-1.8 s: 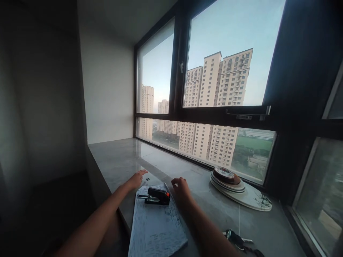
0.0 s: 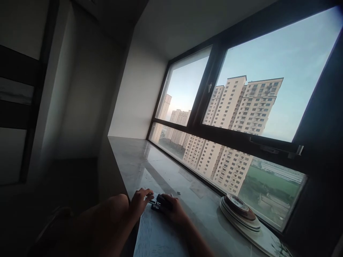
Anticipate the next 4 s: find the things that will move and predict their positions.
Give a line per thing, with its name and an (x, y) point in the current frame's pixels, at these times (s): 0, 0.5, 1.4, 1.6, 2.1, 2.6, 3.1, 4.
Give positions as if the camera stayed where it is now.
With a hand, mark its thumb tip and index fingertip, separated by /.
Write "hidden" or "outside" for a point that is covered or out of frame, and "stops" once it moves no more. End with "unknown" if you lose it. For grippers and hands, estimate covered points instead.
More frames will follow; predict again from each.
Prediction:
black stapler with orange button: (161, 203) (161, 203) (164, 202) (164, 202) (165, 200) (171, 202) (173, 204) (173, 204)
left hand: (153, 195)/(154, 194) (153, 195)/(155, 196) (152, 200)/(153, 199) (152, 199)/(153, 199) (149, 203)/(154, 194) (149, 196)/(148, 195) (142, 192)/(143, 193) (150, 196)/(152, 192)
right hand: (161, 208)/(160, 197) (161, 209)/(160, 196) (163, 208)/(161, 196) (163, 207)/(161, 194) (162, 206)/(161, 192) (169, 210)/(165, 200) (176, 196)/(173, 190) (171, 196)/(168, 189)

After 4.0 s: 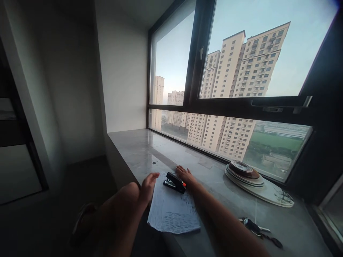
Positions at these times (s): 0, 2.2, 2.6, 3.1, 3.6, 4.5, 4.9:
black stapler with orange button: (175, 183) (165, 173) (171, 180) stops
right hand: (178, 175)/(174, 170) (170, 178)/(164, 174) (172, 184)/(171, 178) (165, 178)/(164, 177) (189, 174)/(185, 175) (186, 173)/(181, 170) (187, 173)/(181, 169)

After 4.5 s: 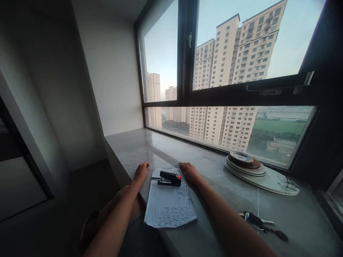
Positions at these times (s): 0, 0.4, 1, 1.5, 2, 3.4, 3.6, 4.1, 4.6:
black stapler with orange button: (169, 178) (169, 178) (169, 178) (170, 178) (169, 179) (165, 177) (173, 175) (184, 174) (184, 174)
left hand: (149, 167)/(151, 166) (148, 171)/(149, 170) (154, 174)/(156, 170) (156, 176)/(158, 172) (156, 178)/(158, 176) (159, 184)/(161, 171) (150, 181)/(151, 171) (146, 179)/(147, 174) (134, 177)/(137, 174)
right hand: (183, 169)/(178, 166) (185, 168)/(178, 165) (185, 172)/(176, 169) (185, 172)/(176, 169) (185, 172)/(176, 170) (162, 180)/(162, 178) (175, 185)/(171, 178) (181, 166)/(179, 163) (159, 166)/(157, 163)

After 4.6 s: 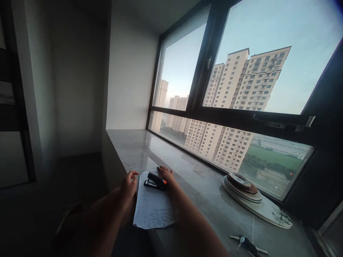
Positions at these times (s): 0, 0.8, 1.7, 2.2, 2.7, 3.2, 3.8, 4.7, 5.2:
black stapler with orange button: (155, 181) (166, 188) (167, 186) (165, 182) (163, 183) (170, 186) stops
left hand: (135, 178)/(138, 175) (156, 191)/(163, 184) (160, 193)/(158, 180) (151, 181)/(152, 177) (151, 178)/(151, 178) (147, 175)/(146, 178) (179, 179)/(175, 185) (158, 170)/(162, 169) (150, 169)/(151, 168)
right hand: (159, 171)/(157, 168) (170, 186)/(168, 183) (176, 179)/(172, 182) (170, 185)/(165, 180) (167, 190)/(158, 187) (172, 191)/(173, 188) (179, 181)/(176, 180) (186, 181)/(183, 178) (179, 177)/(176, 176)

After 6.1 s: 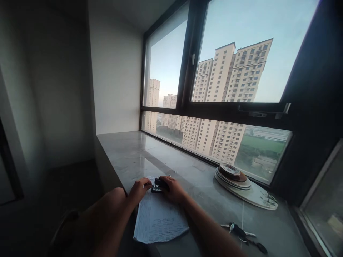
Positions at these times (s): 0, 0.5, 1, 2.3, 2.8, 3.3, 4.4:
black stapler with orange button: (161, 186) (163, 185) (154, 185) (143, 189) (143, 189) (143, 189) (175, 185)
left hand: (152, 186)/(153, 187) (148, 186)/(149, 185) (153, 193)/(153, 178) (134, 183)/(136, 183) (133, 183)/(135, 183) (133, 183)/(136, 183) (162, 194)/(158, 181)
right hand: (162, 189)/(158, 180) (162, 188)/(159, 178) (158, 188)/(155, 180) (174, 181)/(172, 169) (156, 173)/(157, 168) (160, 177)/(158, 171) (176, 174)/(171, 179)

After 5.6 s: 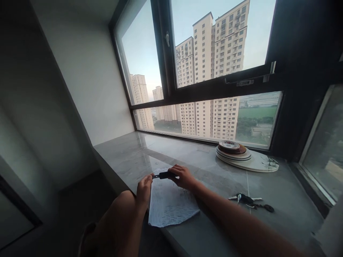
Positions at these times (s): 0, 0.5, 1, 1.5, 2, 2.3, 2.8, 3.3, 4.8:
black stapler with orange button: (168, 175) (157, 179) (154, 186) (147, 188) (121, 198) (108, 205) (103, 208) (119, 198) (160, 186)
left hand: (152, 175)/(154, 174) (152, 178)/(154, 174) (154, 185)/(155, 182) (150, 185)/(151, 182) (151, 189)/(152, 183) (150, 189)/(152, 183) (150, 188)/(152, 183) (158, 191)/(158, 178) (149, 190)/(151, 182)
right hand: (168, 177)/(166, 172) (163, 181)/(161, 175) (165, 186)/(164, 179) (171, 166)/(170, 170) (162, 166)/(154, 164) (160, 168)/(158, 167) (161, 166)/(159, 163) (162, 186)/(163, 183) (187, 177)/(189, 174)

